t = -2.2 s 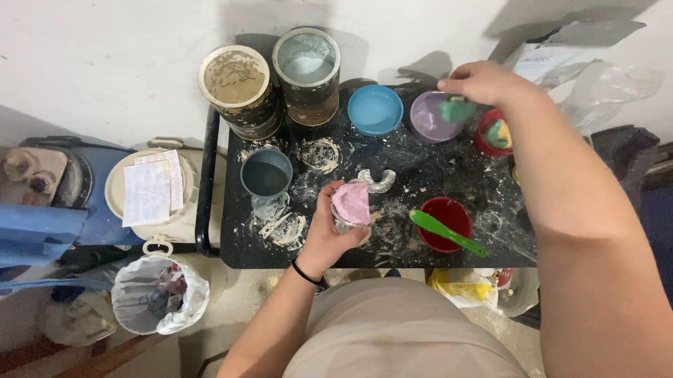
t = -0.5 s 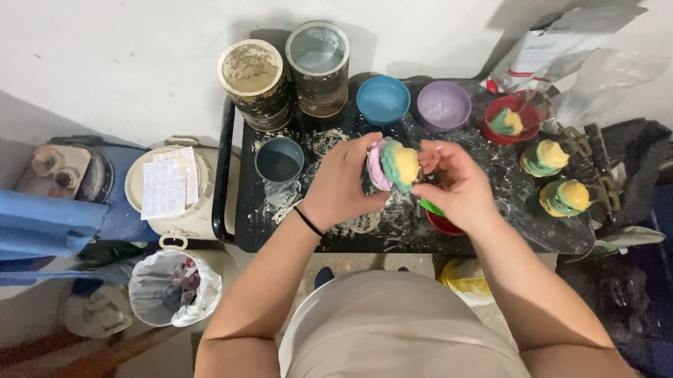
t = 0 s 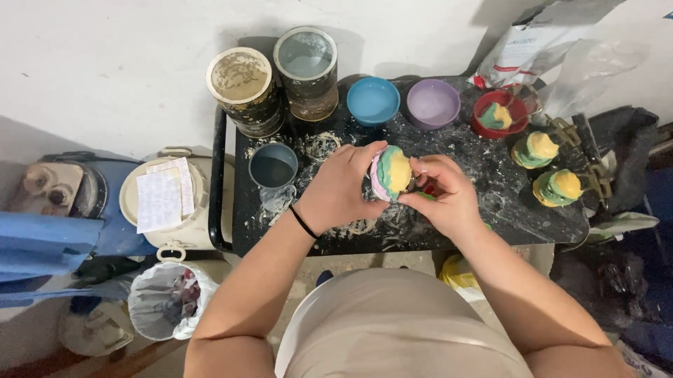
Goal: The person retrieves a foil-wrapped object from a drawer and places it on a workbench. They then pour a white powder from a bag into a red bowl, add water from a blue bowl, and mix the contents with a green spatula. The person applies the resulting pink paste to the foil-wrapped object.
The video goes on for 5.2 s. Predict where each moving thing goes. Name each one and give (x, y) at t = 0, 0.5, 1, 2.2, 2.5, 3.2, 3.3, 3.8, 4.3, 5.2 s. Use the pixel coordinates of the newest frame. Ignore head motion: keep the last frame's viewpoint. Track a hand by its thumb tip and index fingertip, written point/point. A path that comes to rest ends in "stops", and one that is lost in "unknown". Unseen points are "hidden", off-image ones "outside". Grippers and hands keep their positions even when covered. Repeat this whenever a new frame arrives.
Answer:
metal impression tray with pink paste: (377, 175) (394, 160) (402, 162) (411, 160) (400, 158) (469, 162) (480, 166) (476, 145) (438, 128) (439, 123)
green and yellow dental cast on metal hinge: (395, 172) (411, 162) (417, 169) (420, 172) (405, 175) (457, 186) (469, 190) (480, 168) (443, 149) (443, 145)
left hand: (383, 202)/(386, 143) (412, 214)/(387, 134) (425, 189)/(397, 141) (427, 193)/(404, 141) (404, 194)/(383, 145) (462, 184)/(459, 136) (481, 192)/(474, 135) (421, 161)/(419, 153) (395, 150)/(394, 147) (399, 153)/(399, 150)
right hand: (400, 198)/(414, 161) (411, 187)/(434, 160) (420, 188)/(436, 174) (420, 188)/(433, 178) (419, 188)/(427, 183) (440, 174)/(479, 165) (467, 175)/(498, 156) (437, 172)/(476, 140) (478, 199)/(548, 139) (427, 223)/(503, 133)

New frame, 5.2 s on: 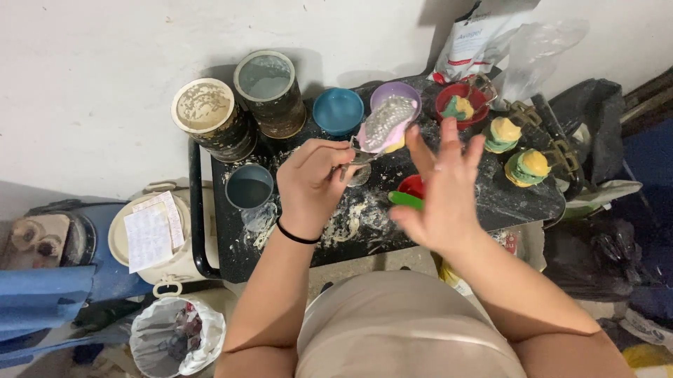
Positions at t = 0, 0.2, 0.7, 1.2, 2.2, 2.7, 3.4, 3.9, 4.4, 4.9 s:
metal impression tray with pink paste: (387, 124) (391, 133) (390, 131) (377, 127) (395, 151) (391, 132) (319, 177) (318, 182) stops
green and yellow dental cast on metal hinge: (394, 144) (399, 149) (398, 148) (389, 141) (401, 168) (398, 154) hidden hidden hidden hidden
left hand: (356, 158)/(354, 154) (363, 165)/(357, 157) (364, 165)/(360, 159) (355, 161)/(348, 158) (364, 183)/(359, 175) (354, 162)/(362, 164) (302, 202)/(306, 199) (315, 201)/(315, 209) (319, 219)/(321, 209) (427, 237)/(449, 173)
right hand: (388, 221)/(443, 125) (462, 178)/(503, 109) (398, 201)/(459, 119) (383, 216)/(407, 150) (479, 217)/(510, 145) (388, 222)/(443, 144) (430, 205)/(433, 171) (424, 237)/(425, 214) (439, 226)/(435, 219) (444, 233)/(451, 214)

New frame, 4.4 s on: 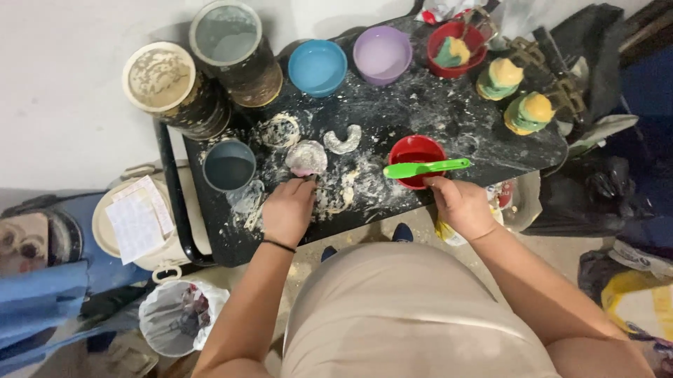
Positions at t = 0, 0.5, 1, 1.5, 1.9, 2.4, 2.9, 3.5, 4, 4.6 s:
red mixing bowl: (416, 162) (416, 162) (416, 162) (416, 162) (416, 162) (416, 162) (416, 162) (416, 162) (408, 152) (430, 176)
green spatula: (427, 168) (427, 168) (427, 168) (451, 155) (443, 175) (504, 175) (471, 178) (465, 146) (443, 131) (489, 132)
left hand: (311, 195)/(312, 185) (426, 203)/(447, 133) (425, 185)/(447, 130) (410, 189)/(376, 119) (429, 188)/(443, 127) (434, 190)/(442, 127) (434, 177)/(442, 120) (394, 182)/(380, 143) (373, 130)/(394, 118) (434, 143)/(437, 141)
right hand: (437, 189)/(433, 182) (443, 197)/(450, 177) (468, 203)/(466, 192) (456, 177)/(450, 174) (447, 194)/(439, 177) (501, 200)/(501, 189) (474, 188)/(475, 201) (455, 163)/(446, 161) (436, 158)/(438, 140) (453, 142)/(447, 138)

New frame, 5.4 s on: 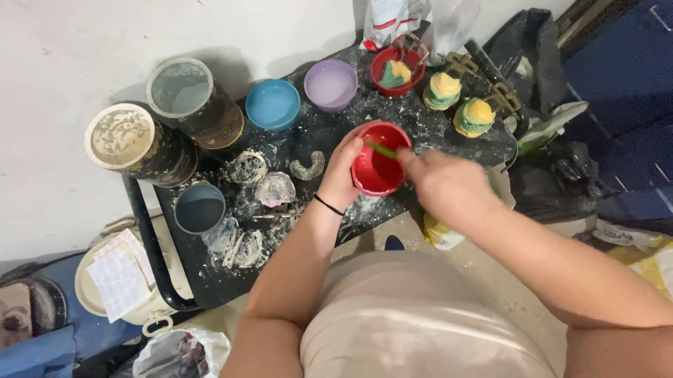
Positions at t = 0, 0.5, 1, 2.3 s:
red mixing bowl: (379, 159) (379, 162) (390, 130) (494, 109)
green spatula: (386, 151) (405, 151) (378, 187) (490, 172)
left hand: (364, 136)/(376, 124) (380, 150)/(379, 127) (352, 151)/(358, 103) (426, 137)/(421, 111)
right hand: (416, 172)/(408, 165) (442, 164)/(432, 155) (395, 212)/(382, 199) (501, 203)/(489, 204)

